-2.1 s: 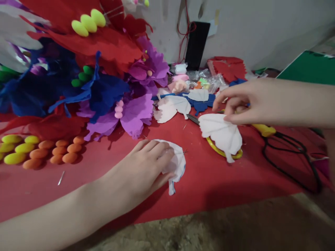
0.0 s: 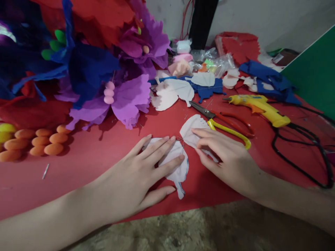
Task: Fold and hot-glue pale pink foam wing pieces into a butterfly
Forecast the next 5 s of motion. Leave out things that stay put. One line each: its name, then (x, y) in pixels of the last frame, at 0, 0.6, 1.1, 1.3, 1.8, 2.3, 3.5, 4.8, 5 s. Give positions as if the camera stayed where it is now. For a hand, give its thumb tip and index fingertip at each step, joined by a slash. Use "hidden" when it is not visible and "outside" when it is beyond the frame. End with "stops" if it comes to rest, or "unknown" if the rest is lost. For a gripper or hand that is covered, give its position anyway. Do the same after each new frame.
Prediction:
left hand: (173, 185)/(183, 158) (172, 185)/(180, 158) (172, 186)/(181, 158) (174, 187)/(183, 158) (174, 189)/(184, 159) (177, 188)/(177, 151) (177, 187)/(175, 156) (175, 184)/(179, 156) (173, 182)/(180, 154)
right hand: (201, 147)/(199, 150) (196, 161)/(184, 147) (196, 159)/(183, 140) (197, 160)/(184, 142) (196, 160)/(182, 143) (179, 174)/(177, 135) (176, 177)/(173, 139) (175, 182)/(177, 135) (176, 181)/(177, 136)

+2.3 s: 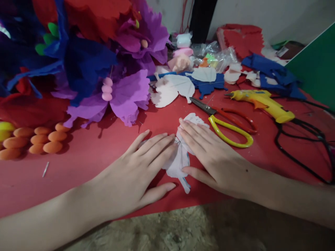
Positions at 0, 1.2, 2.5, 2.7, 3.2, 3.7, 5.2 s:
pale pink foam wing piece: (174, 158) (173, 157) (175, 158) (176, 158) (175, 161) (176, 161) (170, 175)
pale pink foam wing piece: (192, 130) (191, 129) (192, 129) (193, 130) (193, 127) (193, 128) (170, 132)
left hand: (177, 185)/(178, 148) (178, 184)/(175, 153) (175, 181)/(179, 153) (173, 179)/(181, 151) (174, 181)/(181, 154) (175, 182)/(182, 154) (165, 168)/(169, 144)
right hand: (180, 171)/(177, 132) (176, 174)/(174, 136) (176, 179)/(178, 132) (176, 178)/(178, 133) (185, 170)/(185, 128) (182, 171)/(179, 138) (189, 165)/(179, 143)

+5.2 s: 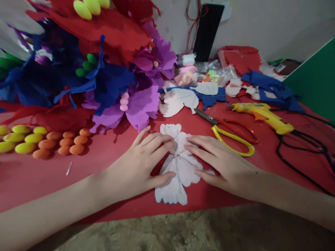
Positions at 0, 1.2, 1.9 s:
left hand: (172, 171)/(175, 150) (175, 187)/(189, 151) (170, 201)/(189, 171)
right hand: (194, 170)/(184, 149) (196, 171)/(184, 150) (198, 162)/(182, 146)

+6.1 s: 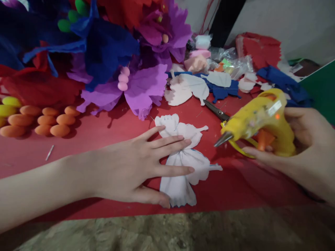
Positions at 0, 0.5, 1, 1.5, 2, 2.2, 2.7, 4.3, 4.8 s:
yellow hot glue gun: (263, 120) (245, 128) (240, 130) (242, 129) (241, 128) (240, 129) (242, 127) (244, 126) (246, 128)
left hand: (168, 204)/(192, 174) (172, 204)/(195, 170) (170, 204)/(196, 170) (174, 200)/(196, 169) (173, 199)/(196, 170) (175, 201)/(197, 170) (173, 201)/(197, 172) stops
right hand: (243, 150)/(264, 120) (231, 149)/(244, 130) (231, 149)/(242, 137) (233, 148)/(244, 144) (235, 147)/(242, 139) (233, 148)/(239, 138) (236, 146)/(243, 140) (225, 152)/(260, 150) unknown

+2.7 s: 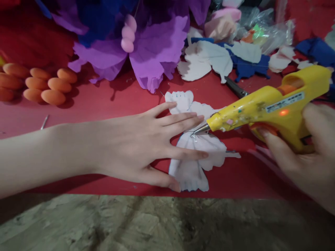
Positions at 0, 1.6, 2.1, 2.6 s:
yellow hot glue gun: (275, 108) (280, 107) (281, 109) (283, 111)
right hand: (262, 131)/(272, 125) (245, 138)/(294, 137) unknown

